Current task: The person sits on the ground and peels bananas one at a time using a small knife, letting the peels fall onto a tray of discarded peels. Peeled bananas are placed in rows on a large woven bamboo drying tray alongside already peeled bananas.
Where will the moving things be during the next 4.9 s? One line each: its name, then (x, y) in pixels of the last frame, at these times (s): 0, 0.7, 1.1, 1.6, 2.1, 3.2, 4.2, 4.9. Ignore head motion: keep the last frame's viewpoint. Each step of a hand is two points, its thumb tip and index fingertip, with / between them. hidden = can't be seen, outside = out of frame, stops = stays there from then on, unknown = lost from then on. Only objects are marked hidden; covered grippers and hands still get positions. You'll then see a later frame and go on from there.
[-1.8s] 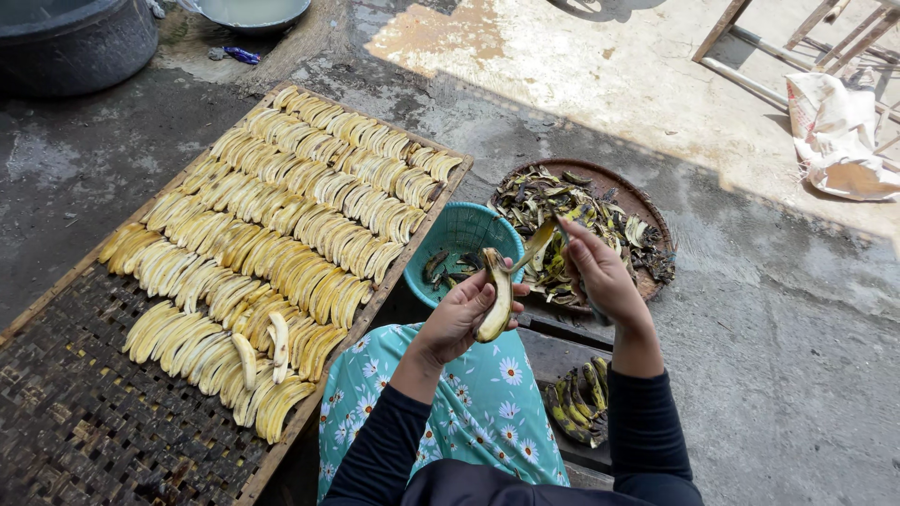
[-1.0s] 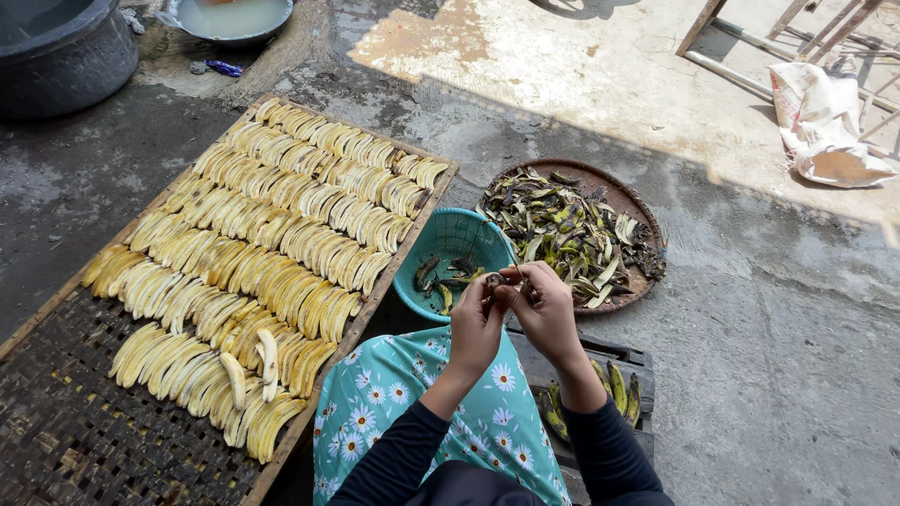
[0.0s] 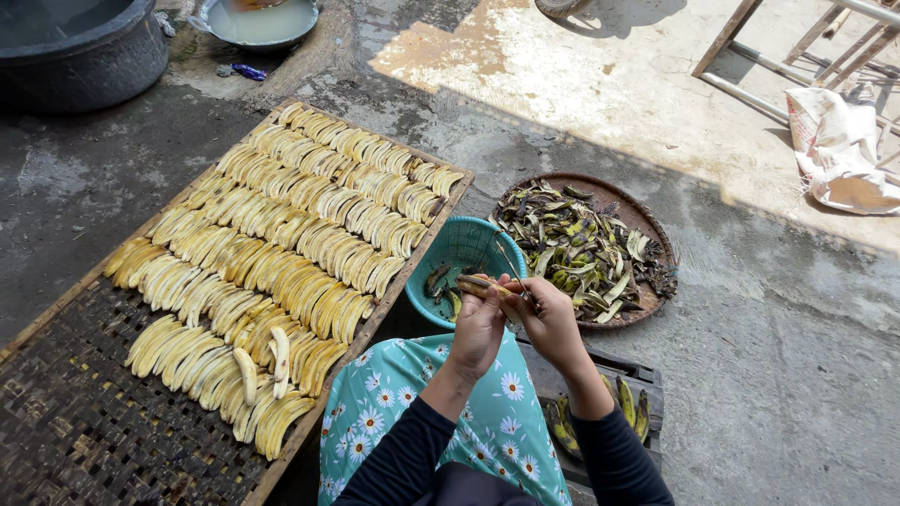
small knife: (516, 277) (592, 217) (542, 281) (482, 311) (434, 337) hidden (622, 344) (665, 483)
small banana: (487, 290) (490, 300) (496, 305) (425, 295) (408, 304) (396, 328) (237, 345) (265, 361)
left hand: (491, 288)/(488, 277) (486, 291)/(490, 274) (486, 293)/(509, 295) (387, 273)/(401, 260) (364, 259)/(385, 254) (361, 285)/(385, 280) (245, 353)/(219, 342) (550, 355)/(561, 334)
right hand: (508, 302)/(512, 288) (584, 243)/(599, 238) (520, 295)/(513, 284) (490, 314)/(472, 287) (451, 359)/(439, 316) (416, 333)/(402, 295) (617, 367)/(638, 347) (650, 445)/(649, 453)

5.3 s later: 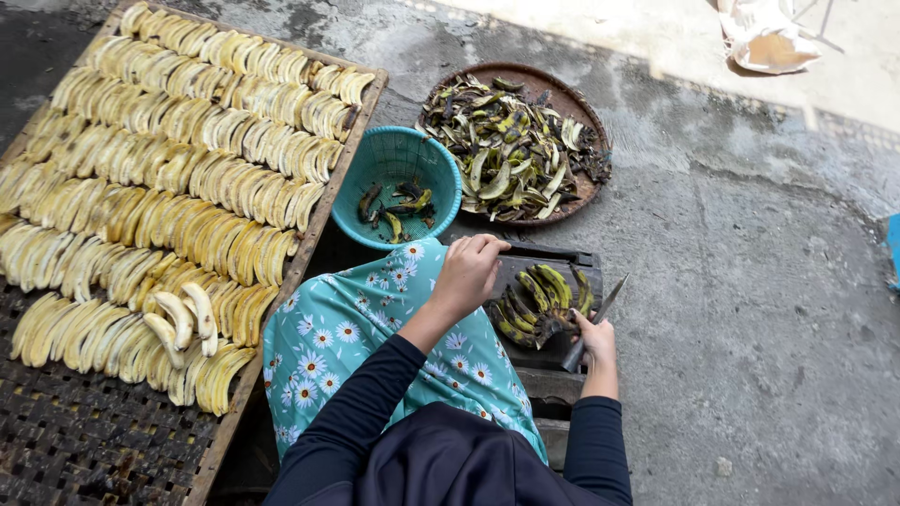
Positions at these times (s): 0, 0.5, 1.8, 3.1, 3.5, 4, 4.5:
small knife: (596, 320) (578, 288) (473, 225) (543, 152) (454, 197) (477, 143) (494, 157)
small banana: (584, 290) (584, 290) (478, 214) (365, 187) (391, 193) (437, 214) (443, 199)
left hand: (497, 263)/(505, 247) (494, 260)/(503, 244) (462, 222)/(462, 192) (371, 183)/(345, 169) (406, 188)/(391, 179) (448, 237)/(448, 206) (440, 213)/(442, 196)
right hand: (570, 300)/(574, 307) (585, 305)/(592, 298) (481, 246)/(502, 204) (551, 127)/(564, 129) (427, 215)/(436, 182) (482, 153)/(481, 146) (475, 160)/(458, 151)

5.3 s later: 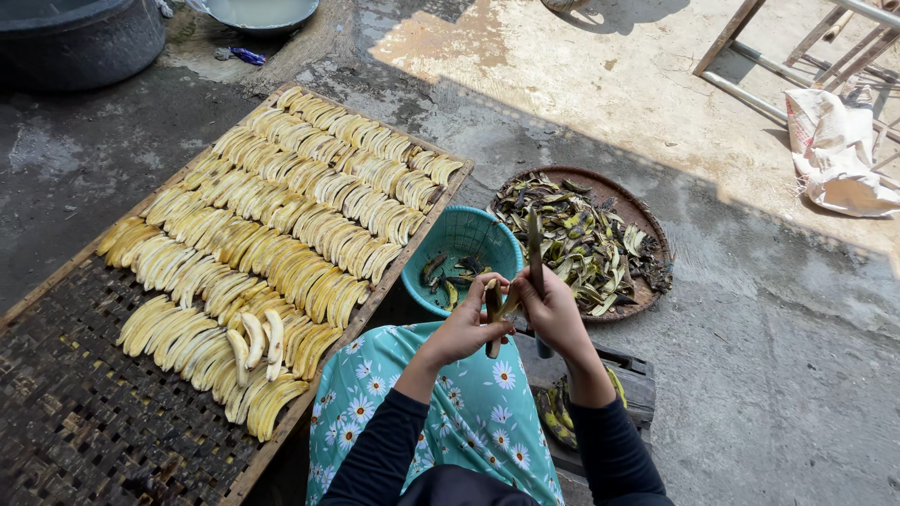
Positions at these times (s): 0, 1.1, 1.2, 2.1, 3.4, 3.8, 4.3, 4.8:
small knife: (536, 274) (523, 262) (519, 258) (461, 309) hidden hidden (397, 289) (627, 346)
small banana: (494, 316) (485, 274) (471, 269) (430, 280) (426, 303) (412, 310) (360, 326) hidden
left hand: (509, 326)/(504, 282) (495, 281)/(489, 268) (479, 273)/(476, 263) (399, 248)/(413, 243) (390, 262)/(412, 262) (386, 275)/(404, 271) (375, 297)/(376, 286) (241, 304)/(184, 313)
right hand: (518, 281)/(517, 285) (498, 272)/(498, 272) (497, 280)/(498, 279) (477, 332)/(469, 289) (449, 322)/(435, 285) (428, 315)/(414, 279) (407, 300)/(384, 262) (619, 364)/(641, 349)

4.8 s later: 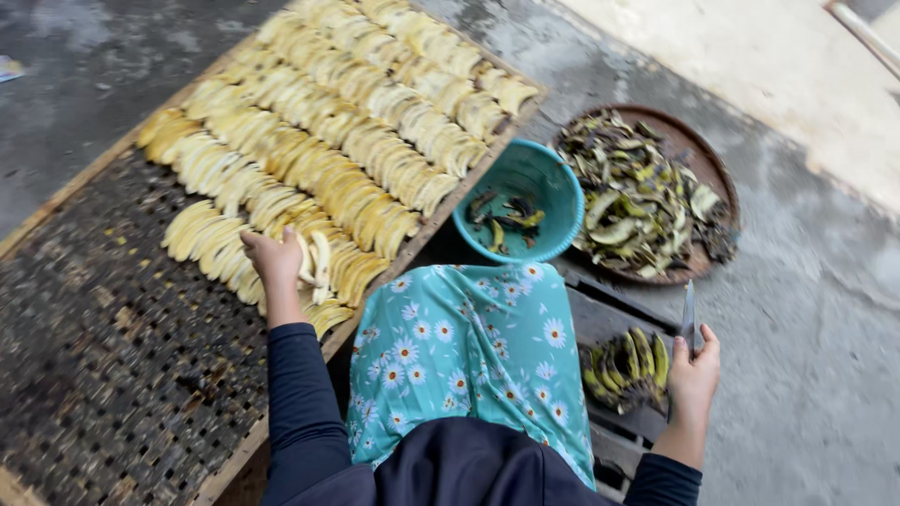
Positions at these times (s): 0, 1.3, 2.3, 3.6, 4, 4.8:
small knife: (688, 320) (721, 385) (663, 298) (721, 259) (646, 250) (778, 147)
small banana: (661, 361) (691, 338) (678, 293) (533, 222) (580, 240) (627, 262)
left hand: (288, 221)/(231, 224) (645, 335)/(646, 311) (644, 290)/(661, 264) (531, 220)/(507, 196) (565, 233)/(553, 213) (612, 269)/(622, 251)
right hand: (674, 337)/(702, 325) (690, 361)/(698, 356) (658, 321)/(694, 290) (748, 232)/(717, 230) (617, 270)/(629, 239) (757, 160)/(768, 148)

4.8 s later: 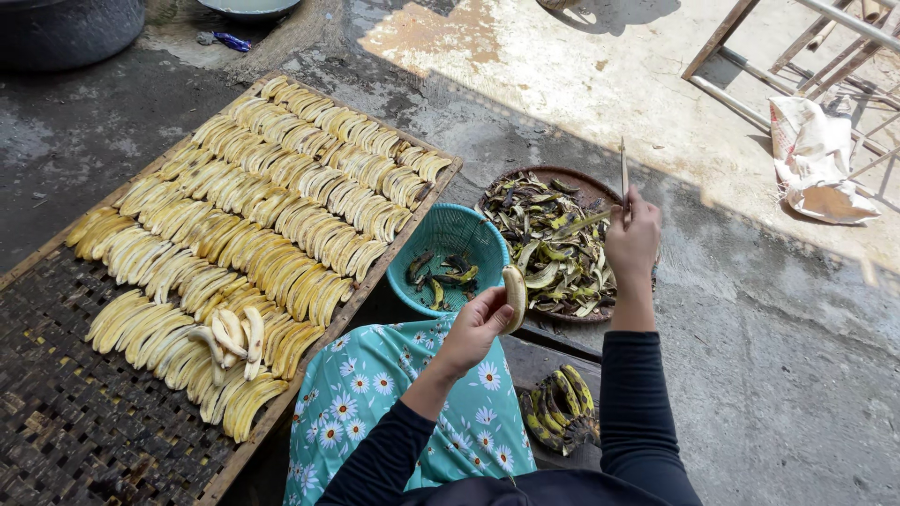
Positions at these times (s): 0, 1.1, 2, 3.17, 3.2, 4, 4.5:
small knife: (624, 190) (554, 238) (575, 267) (452, 312) (452, 312) hidden hidden
small banana: (515, 297) (490, 324) (445, 280) (434, 290) (434, 290) (436, 291) (431, 302)
left hand: (511, 306)/(520, 290) (500, 326)/(497, 281) (414, 263)/(420, 241) (400, 233)/(419, 224) (400, 233)/(418, 223) (404, 245)/(426, 242) (404, 260)/(423, 259)
right hand: (612, 201)/(619, 191) (536, 242)/(532, 253) (550, 276)/(552, 276) (472, 340)/(458, 298) (471, 340)/(458, 297) (463, 324)/(455, 282) (451, 312)/(438, 274)

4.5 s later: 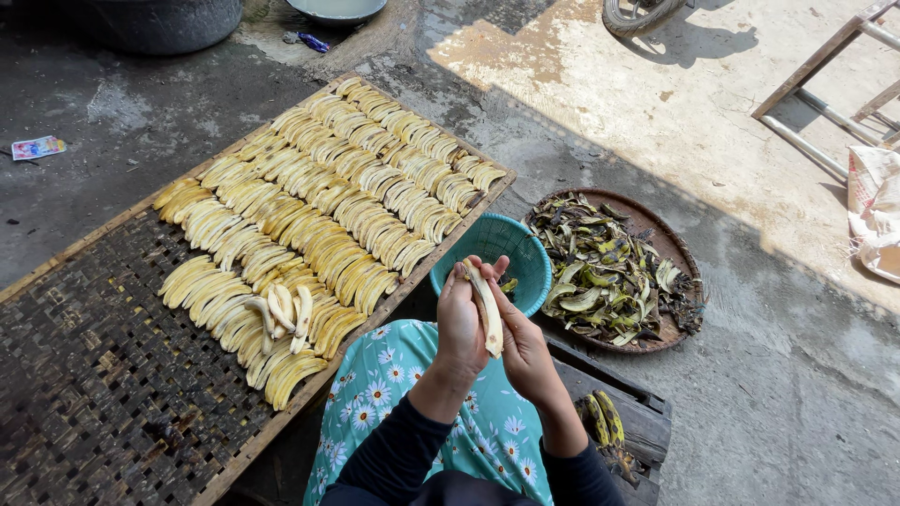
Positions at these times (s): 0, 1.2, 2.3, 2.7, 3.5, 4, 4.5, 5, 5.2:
small knife: hidden (669, 418) (634, 430) (622, 426) (615, 366) (598, 344) (622, 397) (669, 351) (646, 311)
small banana: (487, 306) (223, 310) (254, 320) stops
small banana: hidden (612, 425) (612, 425) (612, 425) (560, 334) (585, 354) (582, 370) (453, 268) (456, 277)
left hand: (458, 264)/(477, 266) (218, 304)/(214, 303) (502, 283)/(498, 269) (529, 292)/(529, 278) (574, 334)/(573, 310) (578, 352)/(588, 328) (578, 366)/(589, 348) (461, 266)/(428, 248) (465, 273)/(434, 250)
right hand: (497, 321)/(490, 282) (660, 438)/(685, 423) (603, 452)/(613, 452) (613, 448)/(635, 444) (619, 365)/(627, 335) (594, 361)/(609, 343) (648, 380)/(611, 375) (700, 330)/(662, 318) (653, 292)/(648, 285)

